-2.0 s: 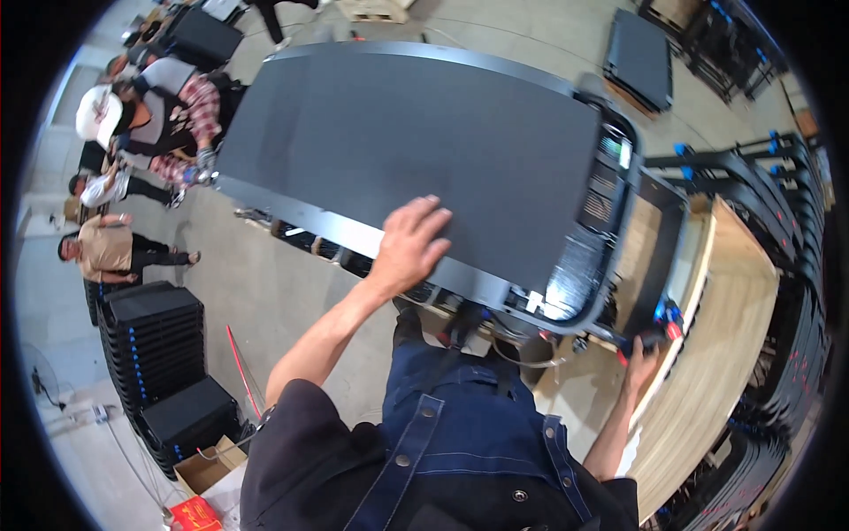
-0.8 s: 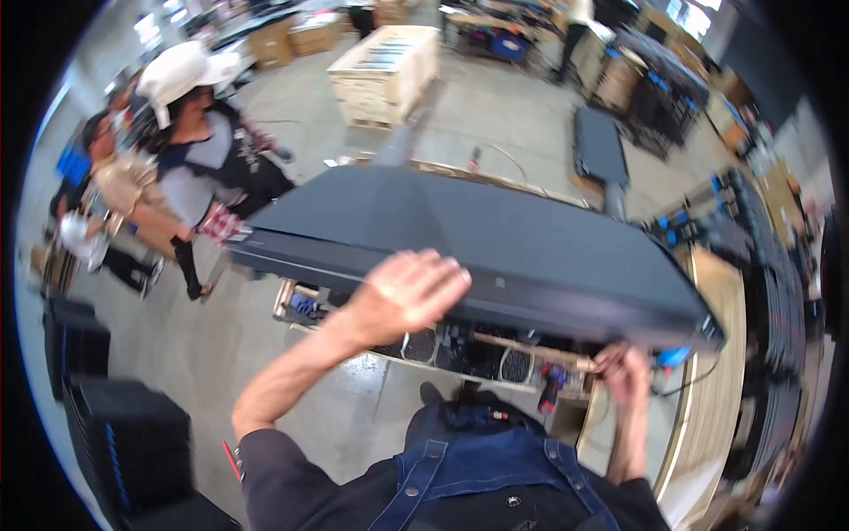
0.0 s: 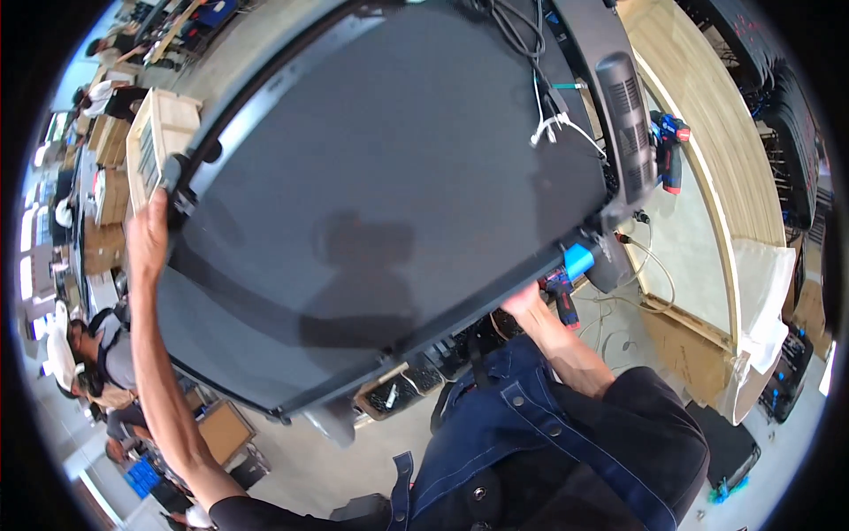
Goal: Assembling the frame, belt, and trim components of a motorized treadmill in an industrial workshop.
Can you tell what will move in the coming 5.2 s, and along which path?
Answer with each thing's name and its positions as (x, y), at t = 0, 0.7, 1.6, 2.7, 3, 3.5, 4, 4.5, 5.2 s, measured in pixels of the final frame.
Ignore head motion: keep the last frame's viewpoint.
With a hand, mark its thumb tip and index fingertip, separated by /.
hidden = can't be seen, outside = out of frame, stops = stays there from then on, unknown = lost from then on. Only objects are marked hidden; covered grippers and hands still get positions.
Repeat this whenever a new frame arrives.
black treadmill base with motor cover and cord: (398, 199) (421, 217) (374, 234) (379, 219) (370, 229) (417, 219) stops
blue and red cordless drill: (560, 292) (560, 292) (560, 292) (560, 292) (560, 292) (560, 292) (559, 286) (583, 330) (589, 324)
left hand: (163, 188)/(163, 214) (295, 316)/(280, 304) (330, 390)/(321, 386) (331, 392)/(326, 390) (326, 392)/(322, 389) (374, 408)/(365, 405) (517, 320)/(514, 315) (510, 324)/(504, 324) (512, 339)/(520, 336)
right hand: (521, 247)/(497, 242) (520, 246)/(498, 246) (472, 251)/(461, 254) (498, 247)/(493, 243) (486, 391)/(490, 384) (555, 325)/(563, 310) (561, 301)/(575, 262) (602, 347)/(596, 331) (590, 347)/(584, 327)

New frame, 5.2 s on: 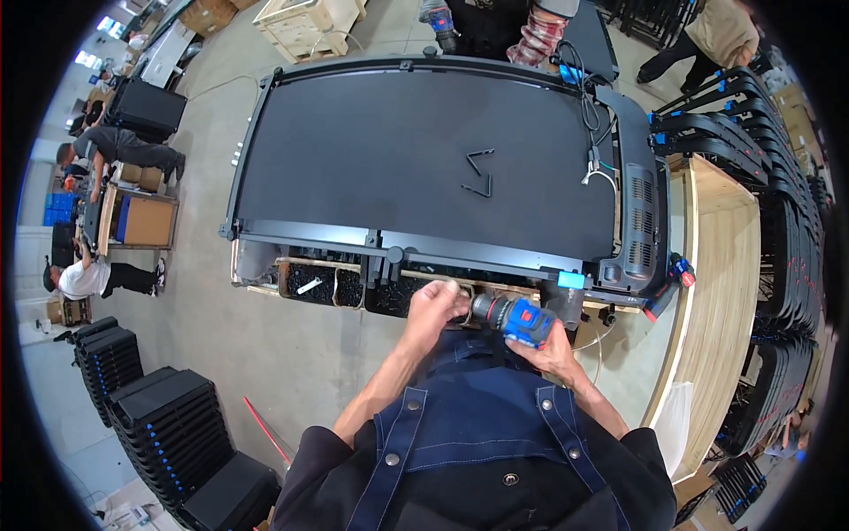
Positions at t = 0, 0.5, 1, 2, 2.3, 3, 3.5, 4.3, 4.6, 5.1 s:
blue and red cordless drill: (523, 320) (539, 316) (541, 305) (593, 293) (603, 303) (599, 293) (586, 277) (569, 270) (573, 273) (600, 309)
small black bracket: (482, 189) (482, 189) (482, 189) (511, 222) (530, 257) (545, 254) hidden hidden (539, 255) (539, 255)
left hand: (455, 285)/(460, 292) (457, 274)/(462, 275) (464, 266)/(466, 268) (500, 212)/(497, 206) (513, 258)/(504, 255) (532, 250)/(535, 244) (534, 248)/(533, 245) (539, 248)/(540, 247) (489, 306)/(489, 298) (451, 313)/(450, 309)
right hand: (508, 344)/(514, 325) (522, 339)/(531, 315) (526, 331)/(531, 305) (569, 312)/(576, 290) (578, 319)/(589, 293) (595, 319)/(601, 302) (596, 302)/(601, 294) (592, 291)/(587, 274) (597, 290)/(590, 272) (594, 331)/(596, 307)

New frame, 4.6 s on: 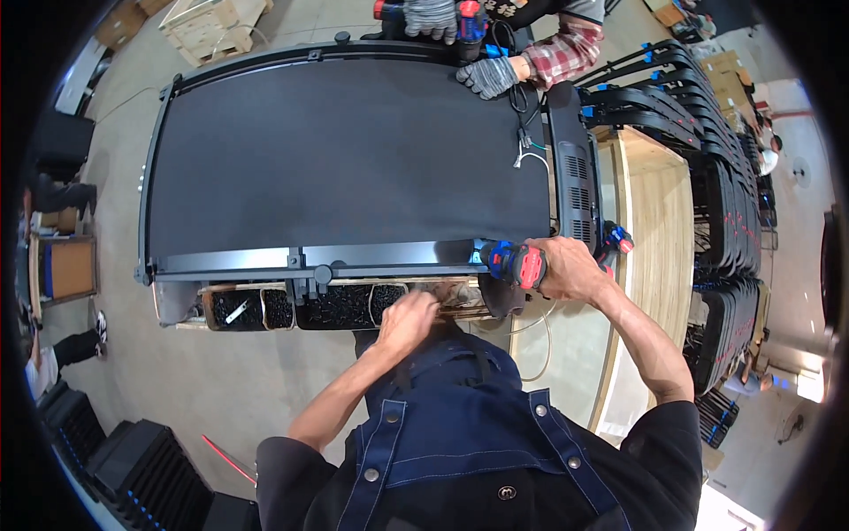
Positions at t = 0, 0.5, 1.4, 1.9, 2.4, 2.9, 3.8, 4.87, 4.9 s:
black treadmill base with motor cover and cord: (365, 166) (365, 166) (365, 166) (365, 166) (365, 166) (365, 166) (374, 142) (359, 169) (372, 167)
blue and red cordless drill: (515, 263) (548, 294) (502, 308) (513, 320) (543, 282) (524, 276) (529, 314) (457, 300) (457, 300)
left hand: (428, 305)/(426, 297) (386, 313)/(384, 309) (411, 296)/(422, 299) (439, 281)/(441, 291) (486, 271)/(500, 282) (481, 270)/(497, 280) (345, 268)/(324, 260) (269, 282)/(266, 278) (274, 278)/(271, 274)
right hand: (544, 277)/(533, 259) (546, 317)/(544, 292) (495, 343)/(490, 311) (507, 342)/(506, 314) (539, 313)/(540, 291) (540, 292)/(532, 267) (519, 345)/(520, 317) (383, 250)/(361, 251) (381, 254)/(363, 249)

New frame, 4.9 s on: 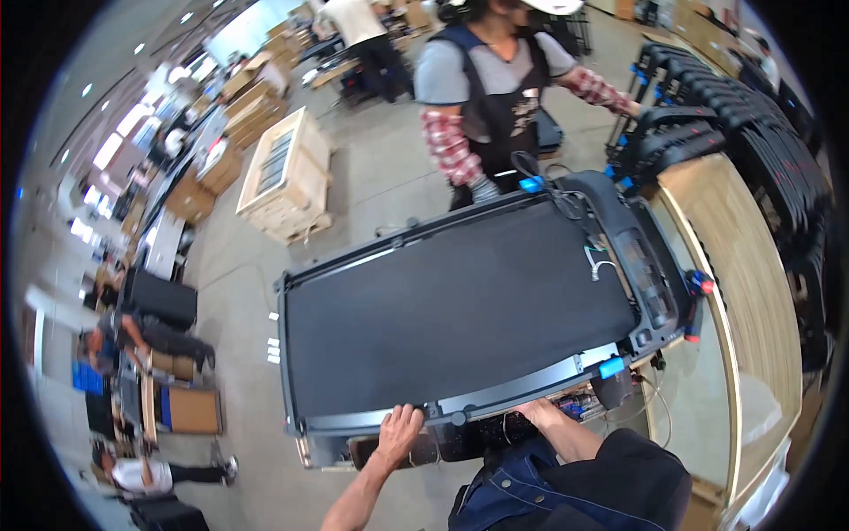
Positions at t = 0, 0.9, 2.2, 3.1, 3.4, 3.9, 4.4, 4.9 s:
black treadmill base with motor cover and cord: (471, 315) (230, 474) (204, 448) (160, 432) (148, 426) (143, 420) (177, 431) (177, 431)
left hand: (413, 427)/(410, 425) outside (193, 484)/(194, 479) (171, 465)/(173, 462) (167, 462)/(168, 459) (166, 456)/(170, 455) (220, 470)/(224, 469) (257, 470)/(259, 472)
right hand: (499, 387)/(483, 388) (365, 455)/(378, 464) (190, 404)/(195, 421) (158, 383)/(166, 394) (154, 379)/(161, 387) (206, 419)/(214, 422) (244, 485)/(251, 488) outside

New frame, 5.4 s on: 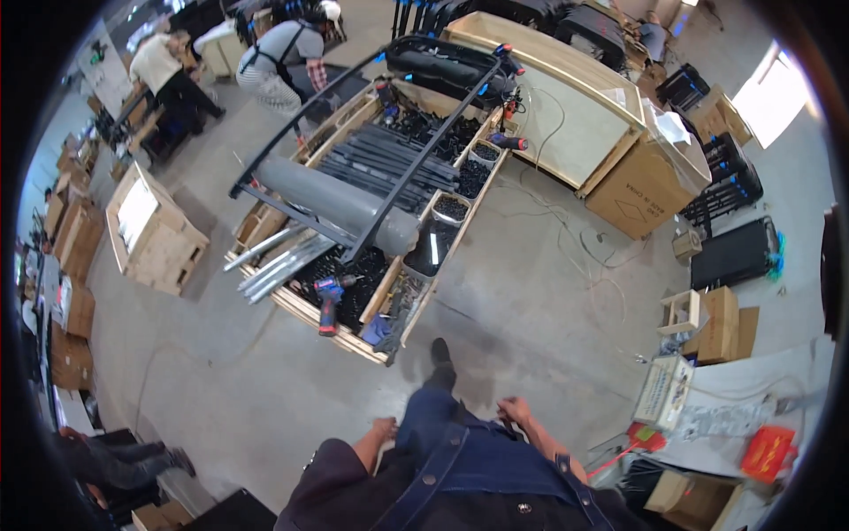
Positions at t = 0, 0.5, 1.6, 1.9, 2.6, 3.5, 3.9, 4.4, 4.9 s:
long black metal bar: hidden hidden (389, 176) (392, 182) (456, 204) (512, 154) (461, 118) (396, 87) (375, 101)
left hand: (398, 410)/(401, 414) (416, 320)/(419, 325) (448, 188)/(443, 191) (441, 186)/(438, 189) (478, 203)/(472, 208) (462, 149)/(455, 153) (376, 119)/(382, 125) (333, 69)/(332, 91) (324, 79)/(327, 85)
right hand: (498, 400)/(497, 405) (459, 216)/(459, 221) (464, 177)/(461, 193) (457, 188)/(450, 190) (443, 186)/(441, 193) (570, 150)/(572, 164) (528, 115)/(521, 122) (423, 104)/(412, 101) (404, 118)/(394, 117)

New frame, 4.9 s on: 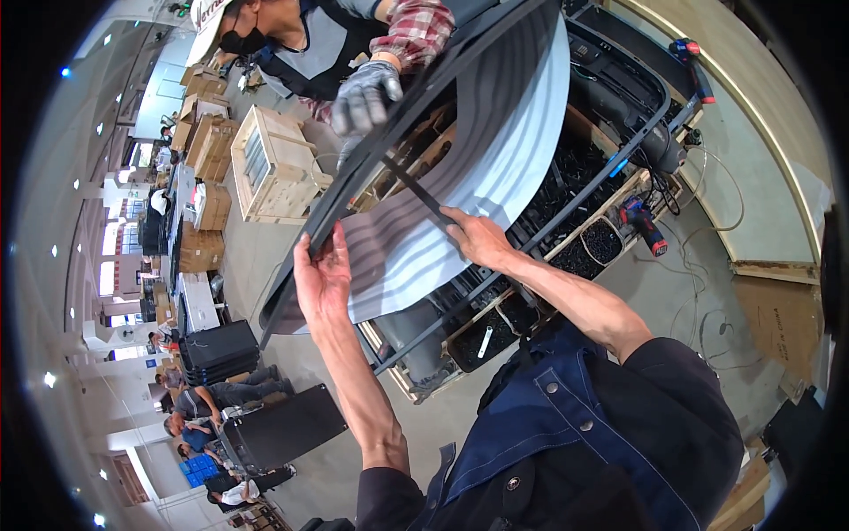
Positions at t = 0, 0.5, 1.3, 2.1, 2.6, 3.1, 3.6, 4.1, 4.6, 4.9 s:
long black metal bar: (418, 190) (460, 232) hidden hidden hidden hidden hidden hidden hidden hidden
running board with loose black belt: (418, 159) (433, 174) (452, 180) (449, 203) (456, 202) (455, 196) (475, 183) (467, 202) stops
black corded electric screwdriver: hidden hidden hidden hidden hidden hidden hidden (694, 150) (697, 146) (751, 141)
left hand: (304, 235)/(318, 222) (385, 267)/(395, 262) (406, 301)/(412, 284) (422, 317)/(434, 319) (429, 326)/(451, 326) (422, 321)/(434, 310) (406, 330)/(415, 318) (509, 366)/(516, 374) (535, 361)/(538, 368) (503, 347)/(500, 353)
right hand: (452, 229)/(447, 210) (454, 236)/(453, 234) (595, 100)/(582, 106) (631, 116)/(638, 135) (640, 144)/(642, 137) (643, 148)/(655, 135) (642, 153)/(644, 137) (688, 157)/(694, 155) (694, 143)/(698, 142) (753, 132)/(753, 133)

